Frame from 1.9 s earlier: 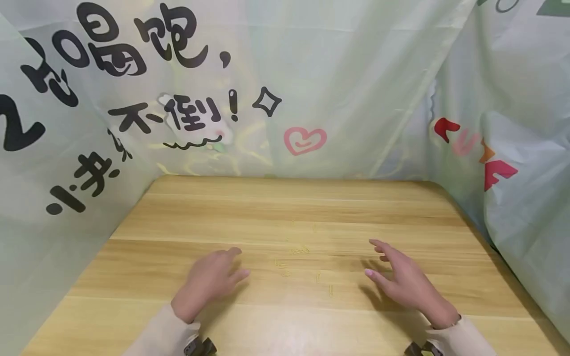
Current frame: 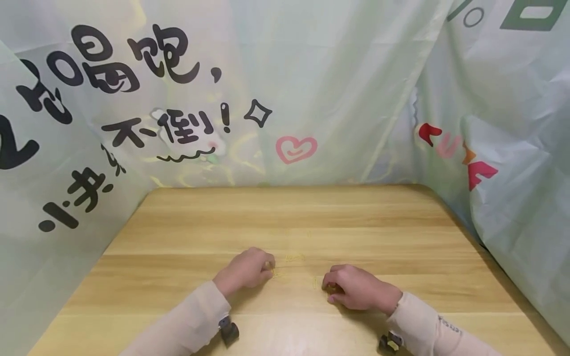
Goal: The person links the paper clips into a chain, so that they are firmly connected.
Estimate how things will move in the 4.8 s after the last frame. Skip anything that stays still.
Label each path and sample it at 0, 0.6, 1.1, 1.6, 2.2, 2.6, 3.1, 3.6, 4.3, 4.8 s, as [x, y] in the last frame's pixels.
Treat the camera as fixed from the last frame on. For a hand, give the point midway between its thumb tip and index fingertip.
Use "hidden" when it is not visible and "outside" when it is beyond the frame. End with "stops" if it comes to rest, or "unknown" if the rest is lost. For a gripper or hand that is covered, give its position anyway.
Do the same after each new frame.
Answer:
yellow paper clip: [273, 271] hidden hidden hidden hidden hidden hidden [274, 258] [279, 254] [279, 248]
yellow paper clip: [326, 293] hidden hidden hidden hidden hidden hidden [322, 274] [317, 263] [314, 257]
left hand: [276, 274] [273, 279] [271, 279] [270, 279] [271, 279] [272, 279] [272, 275] [278, 264] [282, 256] [285, 249]
right hand: [331, 296] [332, 299] [335, 298] [335, 300] [337, 299] [336, 299] [331, 290] [333, 279] [326, 265] [321, 259]

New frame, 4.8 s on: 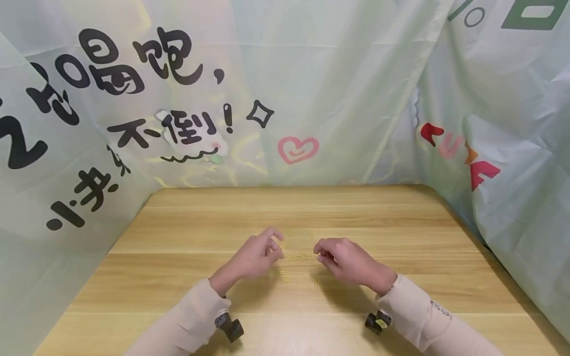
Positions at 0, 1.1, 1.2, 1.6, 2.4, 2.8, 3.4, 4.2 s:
yellow paper clip: [315, 256] [307, 248] [306, 248] [301, 245] [296, 244] stops
right hand: [322, 258] [315, 249] [314, 248] [310, 247] [303, 246] [302, 248] [304, 249] [305, 244]

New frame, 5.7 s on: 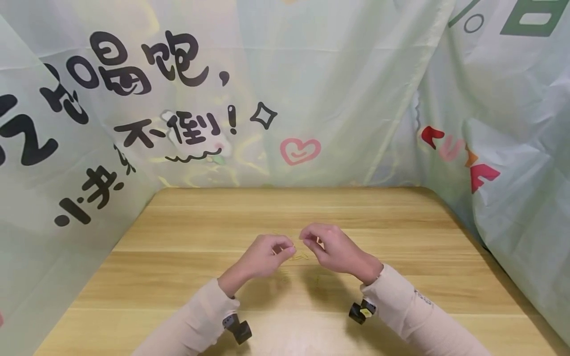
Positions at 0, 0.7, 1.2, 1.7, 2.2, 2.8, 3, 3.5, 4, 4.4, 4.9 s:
yellow paper clip: [296, 247] [291, 249] [290, 250] [289, 251] [289, 251] [287, 247] [286, 246] [285, 245] stops
yellow paper clip: [300, 242] hidden hidden hidden hidden hidden hidden [284, 253] [283, 250] [284, 248] [286, 246]
yellow paper clip: [318, 280] [318, 280] [318, 280] [318, 280] hidden hidden hidden hidden hidden [311, 271] [309, 261]
left hand: [300, 253] [294, 252] [293, 253] [292, 253] [292, 254] [291, 248] [291, 246] [289, 243] stops
right hand: [307, 244] [313, 252] [316, 263] [317, 279] [320, 284] [325, 285] [326, 285] [325, 283] [327, 282] [323, 274] [317, 262]

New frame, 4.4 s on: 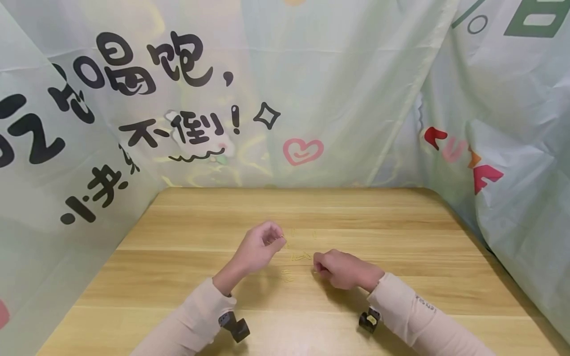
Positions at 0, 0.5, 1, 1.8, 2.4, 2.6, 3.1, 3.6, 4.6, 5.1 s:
yellow paper clip: [287, 248] [289, 245] [290, 243] [291, 242] [293, 244] [290, 242] [292, 239] stops
yellow paper clip: [313, 271] [311, 261] [309, 255] [305, 247] [302, 244] [302, 243] [301, 237] [302, 237] [303, 233] [305, 232]
right hand: [326, 274] [320, 262] [316, 256] [311, 248] [308, 245] [308, 244] [307, 237] [305, 237] [309, 236] [312, 233]

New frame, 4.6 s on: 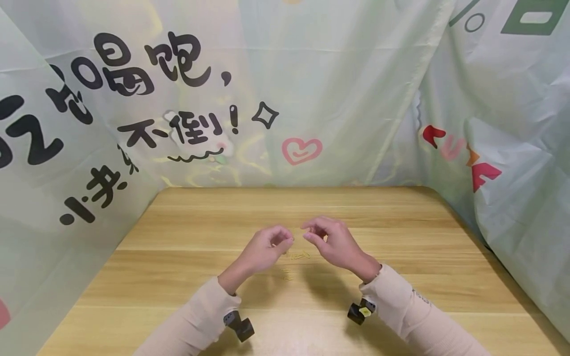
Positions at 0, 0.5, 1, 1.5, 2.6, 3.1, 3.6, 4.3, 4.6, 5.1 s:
yellow paper clip: [302, 232] [303, 231] [301, 233] [300, 234] [302, 239] [301, 235] [300, 237] [296, 240] [294, 242] [294, 244]
right hand: [308, 235] [311, 232] [308, 232] [305, 232] [307, 239] [306, 230] [304, 227] [307, 228] [309, 239] [311, 256]

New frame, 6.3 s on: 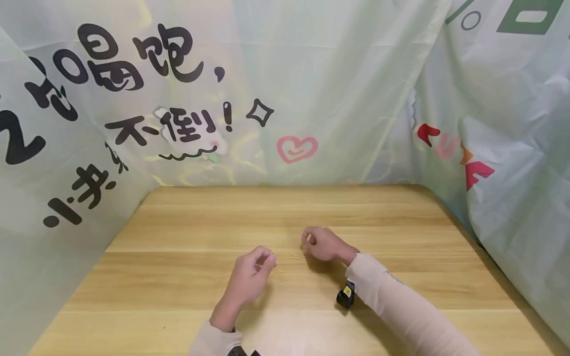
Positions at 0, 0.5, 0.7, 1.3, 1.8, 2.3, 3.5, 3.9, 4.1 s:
yellow paper clip: [304, 248] [305, 238] [306, 233] [306, 232] [302, 236] [304, 236] [298, 239] [292, 244] [290, 247]
left hand: [280, 261] [282, 272] stops
right hand: [310, 248] [310, 239] [310, 233] [309, 234] [308, 238] [310, 238] [304, 238] [298, 245] [294, 249]

